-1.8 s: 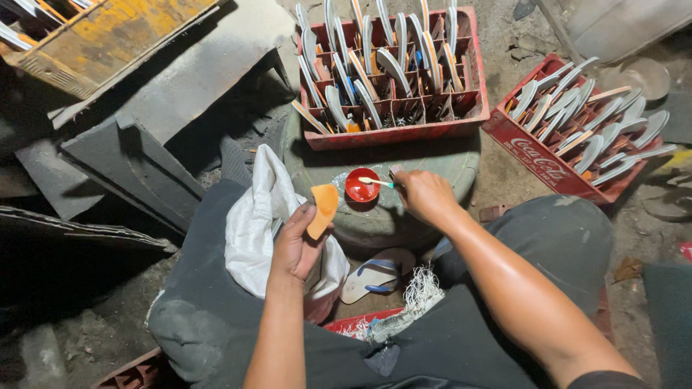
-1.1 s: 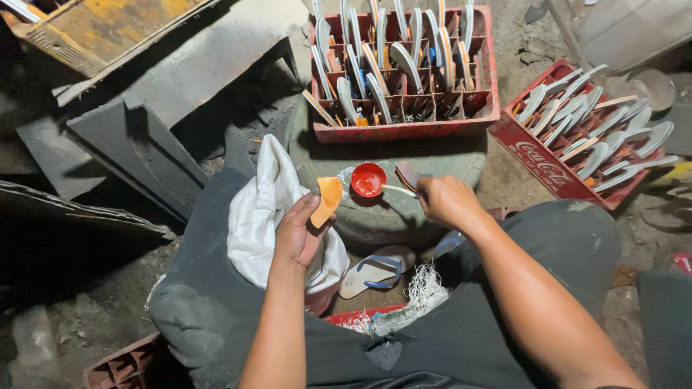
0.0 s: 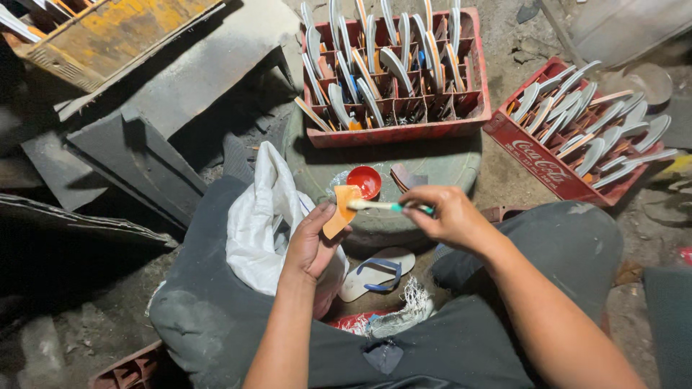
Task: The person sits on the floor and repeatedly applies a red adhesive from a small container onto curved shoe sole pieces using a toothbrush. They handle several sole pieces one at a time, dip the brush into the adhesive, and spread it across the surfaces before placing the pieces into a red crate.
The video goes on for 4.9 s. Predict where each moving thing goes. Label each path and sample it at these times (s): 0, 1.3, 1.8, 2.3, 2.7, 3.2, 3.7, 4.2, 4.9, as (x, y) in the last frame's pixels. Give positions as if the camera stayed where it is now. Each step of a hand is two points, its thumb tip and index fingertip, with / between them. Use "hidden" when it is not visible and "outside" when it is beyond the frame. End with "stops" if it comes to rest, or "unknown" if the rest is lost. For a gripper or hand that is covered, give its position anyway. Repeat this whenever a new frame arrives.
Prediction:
green and white toothbrush: (389, 206) (405, 170) (385, 185) (407, 174) (385, 168) (380, 175) (379, 192) (400, 168) (450, 120)
curved orange sole piece: (343, 210) (359, 217) (346, 200) (390, 226) (361, 202) (346, 201) (346, 193) (347, 196) (388, 172)
left hand: (328, 210)/(337, 202) (338, 217)/(351, 201) (333, 221)/(321, 186) (346, 221)/(366, 227) (336, 215)/(347, 198) (323, 217)/(339, 199) (321, 212)/(339, 196) (320, 212)/(339, 202) (346, 201)/(362, 178)
right hand: (407, 210)/(402, 201) (427, 184)/(425, 174) (370, 219)/(370, 230) (401, 204)/(405, 213) (406, 188)/(404, 174) (410, 194)/(396, 176) (409, 200)/(395, 185) (419, 179)/(409, 167) (467, 135)/(462, 125)

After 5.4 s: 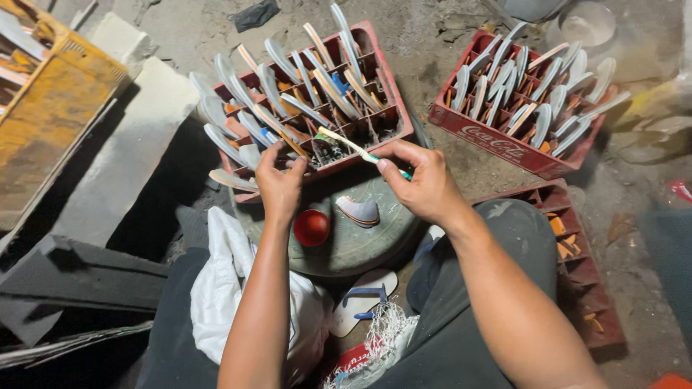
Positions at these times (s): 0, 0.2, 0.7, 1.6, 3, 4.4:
green and white toothbrush: (362, 152) (363, 151) (360, 154) (359, 156) (329, 221) (313, 255)
curved orange sole piece: (295, 148) (306, 143) (307, 151) (305, 133) hidden hidden
curved orange sole piece: (358, 210) (358, 210) (358, 210) (367, 208) (268, 293) (274, 274)
left hand: (302, 158)/(287, 141) (313, 155)/(296, 138) (313, 161)/(295, 144) (361, 218)/(365, 211) (253, 313)/(252, 294) (257, 294)/(264, 273)
right hand: (381, 163)/(372, 153) (384, 163)/(375, 153) (380, 164)/(371, 156) (380, 164)/(371, 156) (347, 225)/(340, 218) (333, 262)/(326, 253)

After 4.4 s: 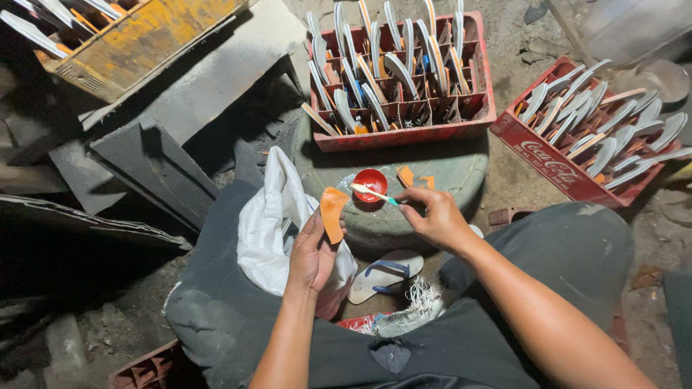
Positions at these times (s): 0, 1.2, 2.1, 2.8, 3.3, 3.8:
green and white toothbrush: (385, 198) (371, 205) (390, 193) (384, 186) (389, 178) (383, 187)
curved orange sole piece: (332, 213) (345, 216) (331, 211) (358, 215) (320, 211) (283, 193)
left hand: (321, 220)/(329, 206) (327, 222)/(337, 208) (314, 221)/(326, 207) (351, 243)/(314, 191) (326, 232)/(312, 213) (306, 217)/(283, 202)
right hand: (402, 209)/(397, 200) (392, 211)/(386, 203) (407, 202)/(402, 193) (382, 210)/(379, 221) (405, 187)/(402, 173) (400, 193)/(394, 183)

